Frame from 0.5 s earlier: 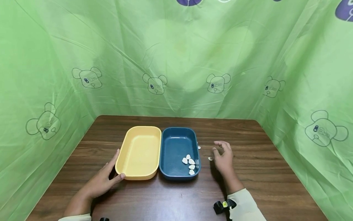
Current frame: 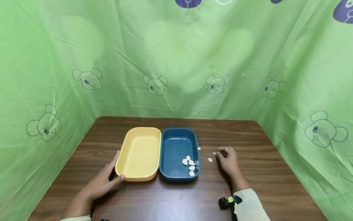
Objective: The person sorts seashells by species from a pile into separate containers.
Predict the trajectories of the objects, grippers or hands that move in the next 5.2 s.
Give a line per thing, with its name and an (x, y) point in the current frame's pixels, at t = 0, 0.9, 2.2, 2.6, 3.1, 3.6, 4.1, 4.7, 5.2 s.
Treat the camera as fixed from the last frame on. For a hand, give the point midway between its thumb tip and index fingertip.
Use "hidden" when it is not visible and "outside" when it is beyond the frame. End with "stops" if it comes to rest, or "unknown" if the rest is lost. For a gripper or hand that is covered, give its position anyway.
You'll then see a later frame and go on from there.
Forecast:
small white seashell: (199, 148) (199, 148) (199, 148) (199, 149) (199, 146) (204, 143) (203, 143) (189, 144) (175, 149)
right hand: (218, 152) (205, 148) (198, 149) (198, 149) (200, 148) (205, 145) (203, 145) (189, 146) (174, 150)

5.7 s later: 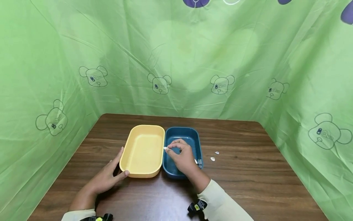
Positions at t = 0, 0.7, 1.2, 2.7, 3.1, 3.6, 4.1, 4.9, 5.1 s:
small white seashell: (165, 148) (156, 152) (146, 170) stops
right hand: (164, 151) (155, 153) (160, 152) (198, 133) (202, 137) (201, 141) (200, 143) stops

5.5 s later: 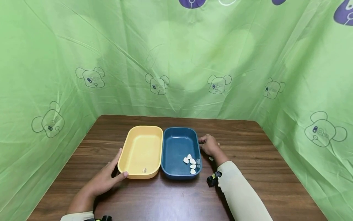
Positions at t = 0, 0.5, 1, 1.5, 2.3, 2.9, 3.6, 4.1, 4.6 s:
small pinkish seashell: hidden hidden hidden (199, 142) (206, 139) (204, 138) (190, 140) (175, 144) (162, 149)
right hand: (196, 144) (196, 145) (196, 146) (198, 143) (206, 140) (203, 138) (188, 141) (174, 146) (160, 151)

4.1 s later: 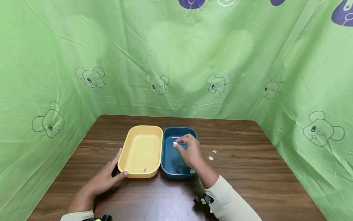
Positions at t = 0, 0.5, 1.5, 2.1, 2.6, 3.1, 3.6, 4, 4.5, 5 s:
small pinkish seashell: (175, 144) (162, 148) (152, 164) stops
right hand: (173, 145) (160, 150) (151, 154) (164, 150) (179, 147) (194, 142) (202, 148) (200, 153) stops

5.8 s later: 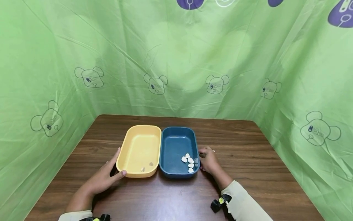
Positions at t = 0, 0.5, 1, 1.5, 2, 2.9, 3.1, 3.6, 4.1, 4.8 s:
tiny pale seashell: hidden hidden (200, 155) (200, 154) (202, 151) (200, 138) (194, 137) (178, 139) (163, 143) (144, 165)
right hand: (196, 157) (195, 156) (198, 157) (198, 156) (201, 153) (198, 139) (192, 138) (178, 141) (162, 146) (147, 153)

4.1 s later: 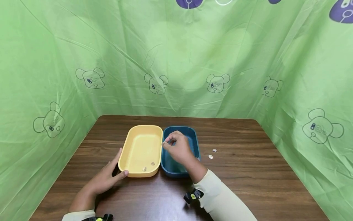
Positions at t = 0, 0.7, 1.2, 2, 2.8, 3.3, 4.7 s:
tiny pale seashell: (164, 142) (145, 165) stops
right hand: (163, 145) (148, 153) (150, 150) (169, 144) (198, 148) (208, 151) (210, 159)

